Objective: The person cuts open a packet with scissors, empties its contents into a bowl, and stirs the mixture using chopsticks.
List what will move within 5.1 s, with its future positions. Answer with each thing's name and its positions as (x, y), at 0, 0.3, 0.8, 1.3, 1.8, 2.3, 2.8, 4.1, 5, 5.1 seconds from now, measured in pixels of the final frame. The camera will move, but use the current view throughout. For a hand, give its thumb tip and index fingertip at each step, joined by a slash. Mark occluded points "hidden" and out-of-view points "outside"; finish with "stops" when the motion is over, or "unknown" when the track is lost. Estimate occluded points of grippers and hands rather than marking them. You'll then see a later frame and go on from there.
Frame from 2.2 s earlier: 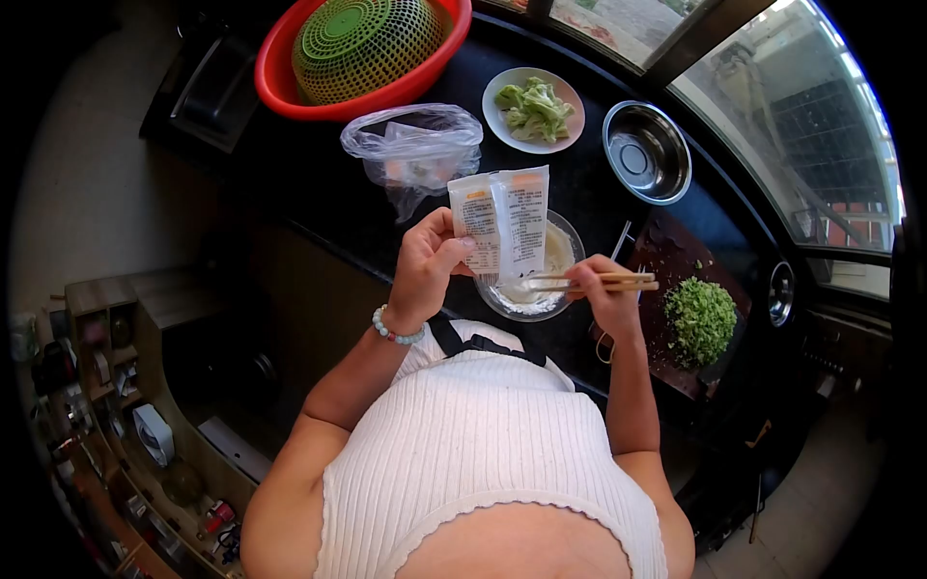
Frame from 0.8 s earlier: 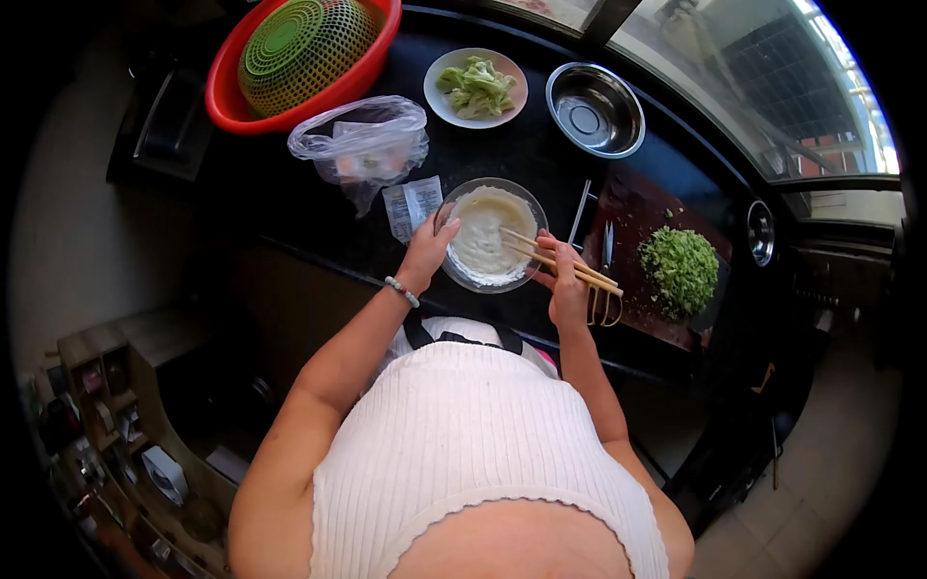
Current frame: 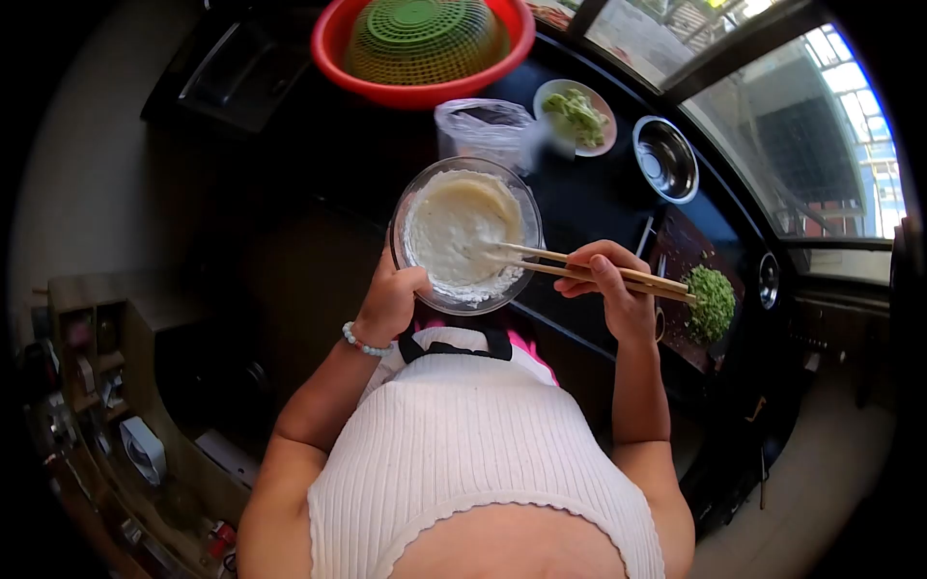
glass bowl of batter: (466, 236) (278, 253) (187, 253) (188, 127) (189, 74) (181, 56) (215, 35) (226, 18) (225, 21) (221, 31)
pair of wooden chopsticks: (591, 271) (392, 221) (219, 148) (159, 102) (207, 47) (187, 47) (226, 31) (239, 27) (232, 16) (219, 22)
left hand: (422, 281)/(421, 210) (277, 299)/(267, 239) (204, 289)/(188, 238) (183, 156)/(198, 125) (182, 96)/(194, 80) (176, 64)/(192, 58) (211, 42)/(225, 38) (232, 19)/(245, 15) (226, 20)/(240, 18) (220, 32)/(234, 31)
right hand: (596, 254)/(575, 259) (377, 203)/(381, 216) (205, 155)/(214, 160) (150, 113)/(153, 109) (195, 57)/(197, 58) (181, 50)/(181, 54) (223, 25)/(232, 30) (239, 19)/(249, 20) (234, 9)/(235, 14) (218, 18)/(222, 25)

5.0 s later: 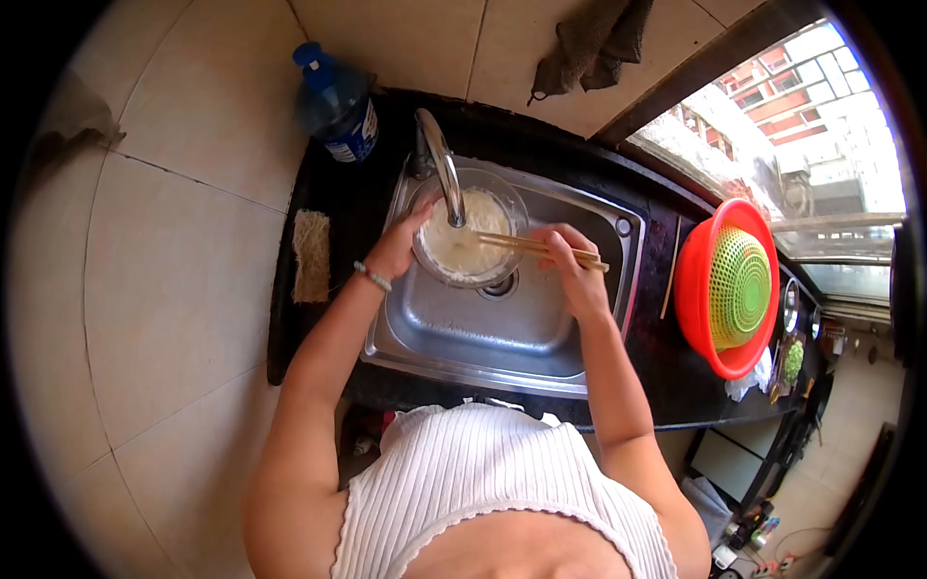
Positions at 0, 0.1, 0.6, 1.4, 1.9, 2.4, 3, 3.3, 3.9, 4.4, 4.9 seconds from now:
glass bowl of batter: (468, 227) (468, 250) (507, 329) (516, 335) (515, 334) (516, 332) (513, 322) (511, 317) (505, 315) (506, 326) (510, 334)
pair of wooden chopsticks: (543, 250) (536, 276) (594, 346) (609, 351) (604, 355) (587, 363) (537, 416) (537, 422) (596, 402) (602, 367) (616, 368)
left hand: (430, 203)/(446, 191) (424, 231)/(440, 218) (459, 316)/(473, 294) (470, 322)/(482, 299) (469, 319)/(482, 299) (468, 317)/(482, 295) (460, 314)/(479, 295) (457, 312)/(471, 291) (448, 310)/(463, 290) (453, 317)/(467, 298) (458, 323)/(471, 306)
right hand: (547, 237)/(532, 237) (545, 273)/(535, 277) (587, 329)/(576, 336) (600, 336)/(590, 340) (602, 333)/(591, 341) (591, 355)/(585, 357) (518, 428)/(530, 426) (519, 433)/(536, 431) (585, 399)/(591, 400) (605, 345)/(588, 351) (628, 356)/(609, 358)

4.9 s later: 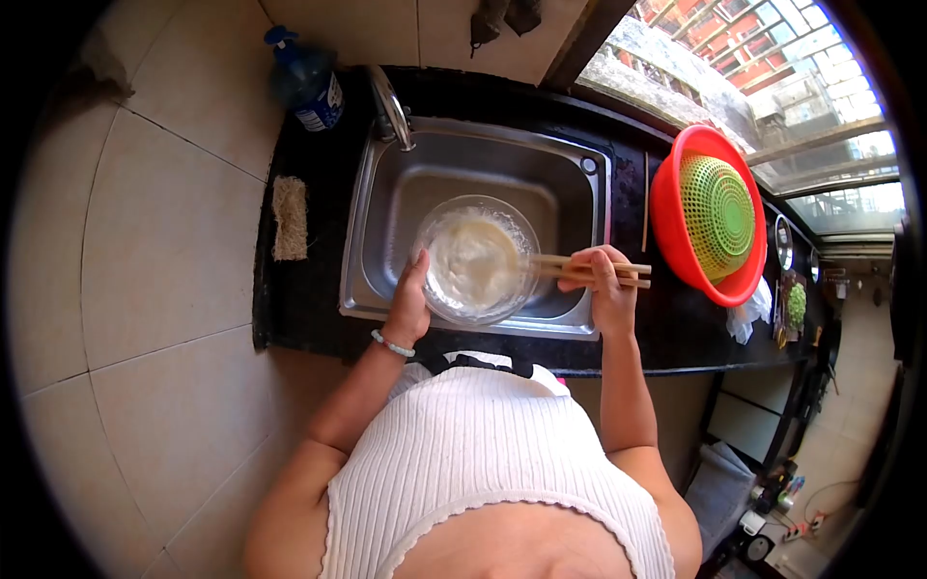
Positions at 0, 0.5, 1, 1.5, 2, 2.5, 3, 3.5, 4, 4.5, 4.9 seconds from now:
glass bowl of batter: (477, 261) (480, 266) (482, 269) (477, 268) (476, 268) (478, 270) (480, 272) (482, 273) stops
pair of wooden chopsticks: (584, 269) (563, 288) (563, 295) (559, 290) (555, 304) (559, 287) (549, 306) (567, 289) (551, 309) (564, 300) (596, 251)
right hand: (593, 253)/(576, 261) (572, 277)/(554, 284) (572, 283)/(555, 284) (573, 280)/(557, 284) (572, 290)/(557, 294) (578, 279)/(561, 277) (564, 297)/(547, 297) (584, 280)/(568, 280) (561, 298)/(544, 302) (583, 283)/(565, 290) (614, 233)/(598, 243)

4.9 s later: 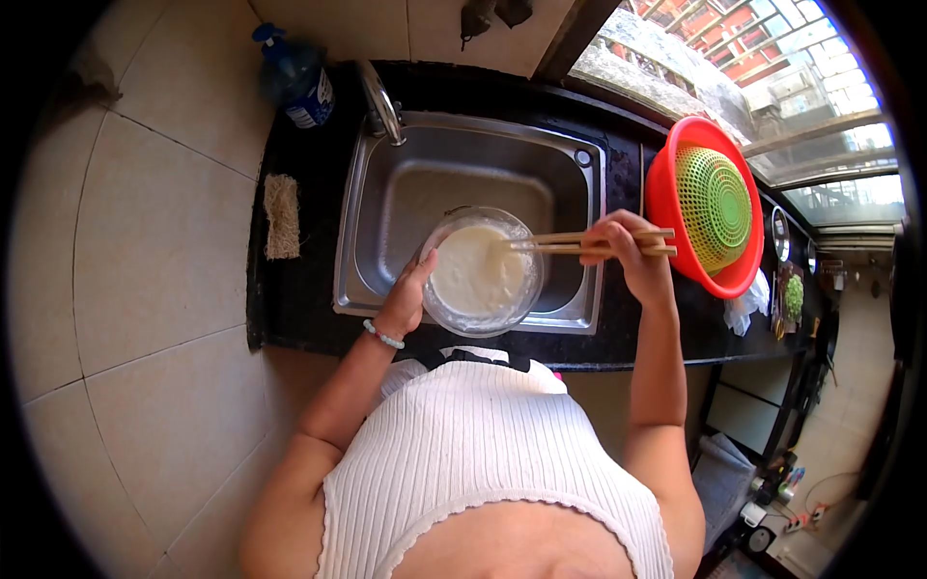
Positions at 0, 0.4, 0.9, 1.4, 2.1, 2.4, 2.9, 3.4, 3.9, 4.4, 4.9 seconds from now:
glass bowl of batter: (482, 271) (467, 253) (468, 244) (481, 257) (477, 265) (476, 267) stops
pair of wooden chopsticks: (591, 243) (569, 288) (539, 306) (468, 319) (533, 287) (535, 286) (555, 278) (556, 267) (549, 284) (575, 267) (543, 290)
left hand: (432, 249)/(447, 237) (414, 247)/(427, 233) (414, 245)/(423, 229) (430, 245)/(445, 235) unknown
right hand: (609, 224)/(593, 235) (576, 287)/(571, 287) (536, 306)/(538, 306) (453, 341)/(463, 330) (538, 274)/(525, 285) (551, 264)/(537, 272) (560, 256)/(545, 269) (565, 251)/(549, 261) (569, 253)/(553, 266) (563, 264)/(547, 269) (557, 271)/(541, 276)

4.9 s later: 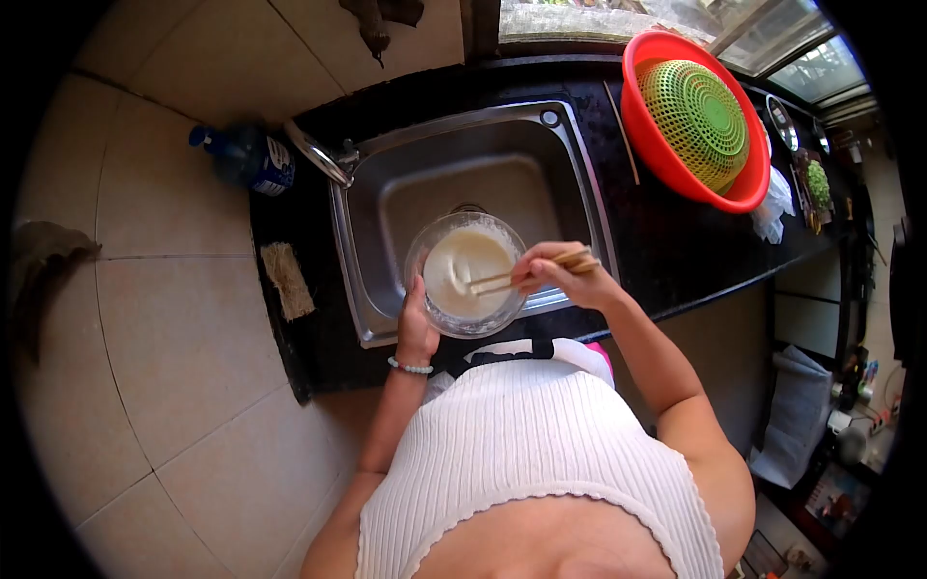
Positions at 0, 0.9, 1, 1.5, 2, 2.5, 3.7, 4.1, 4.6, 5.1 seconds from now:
glass bowl of batter: (467, 273) (468, 272) (469, 275) (474, 273) (474, 271) (473, 273) (534, 287) (658, 296) (783, 292) (812, 258)
pair of wooden chopsticks: (533, 274) (529, 274) (558, 233) (519, 240) (512, 262) (516, 261) (598, 247) (709, 309) (817, 304) (836, 271)
right hand: (541, 250)/(527, 260) (535, 235)/(528, 250) (532, 236)/(525, 245) (515, 248)/(514, 251) (504, 256)/(502, 259) (502, 247)/(504, 246) (575, 257)/(571, 259) (708, 290)/(704, 290) (819, 293)/(813, 298) (837, 261)/(833, 263)

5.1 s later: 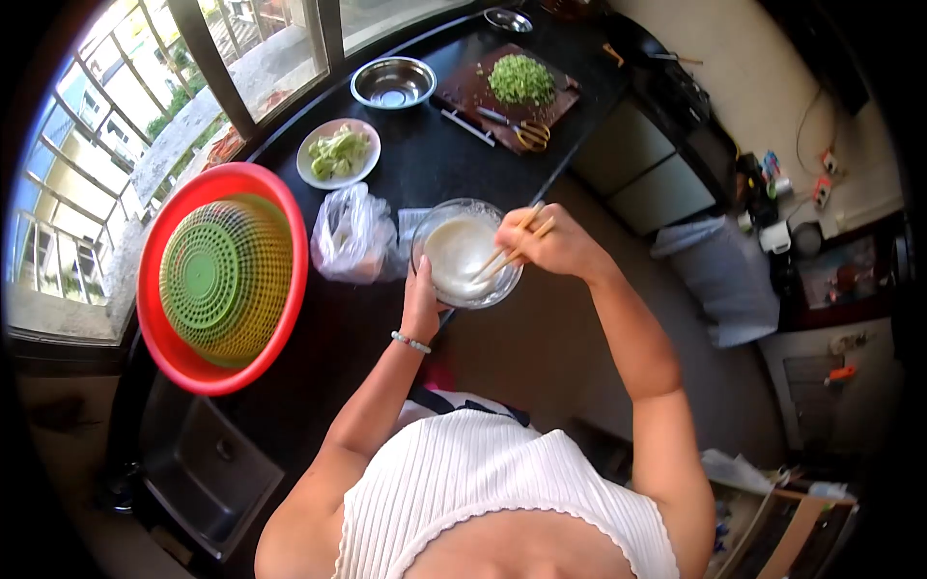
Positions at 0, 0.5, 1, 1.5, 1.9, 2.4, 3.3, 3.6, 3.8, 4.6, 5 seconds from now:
small white printed packet: (413, 226) (413, 226) (413, 226) (415, 202) (420, 201) (334, 220) stops
glass bowl of batter: (466, 253) (470, 184) (470, 166) stops
pair of wooden chopsticks: (513, 243) (507, 158) (500, 135) (495, 131) (484, 120) (482, 118) (486, 143) (502, 144) (498, 148) (538, 176) (541, 172)
left hand: (426, 256)/(430, 243) (435, 199)/(430, 195) (437, 187)/(431, 187) (425, 211)/(400, 197) (404, 196)/(399, 200) (326, 219)/(321, 210) (313, 182)/(305, 165) (427, 197)/(413, 189) (439, 199)/(427, 192) (454, 194)/(441, 185) (453, 196)/(441, 184)
right hand: (499, 228)/(498, 236) (499, 143)/(500, 155) (489, 128)/(489, 134) (484, 126)/(485, 133) (480, 123)/(480, 128) (474, 123)/(477, 130) (477, 131)/(481, 139) (488, 133)/(488, 138) (494, 143)/(492, 146) (537, 180)/(538, 176) (540, 184)/(538, 176)

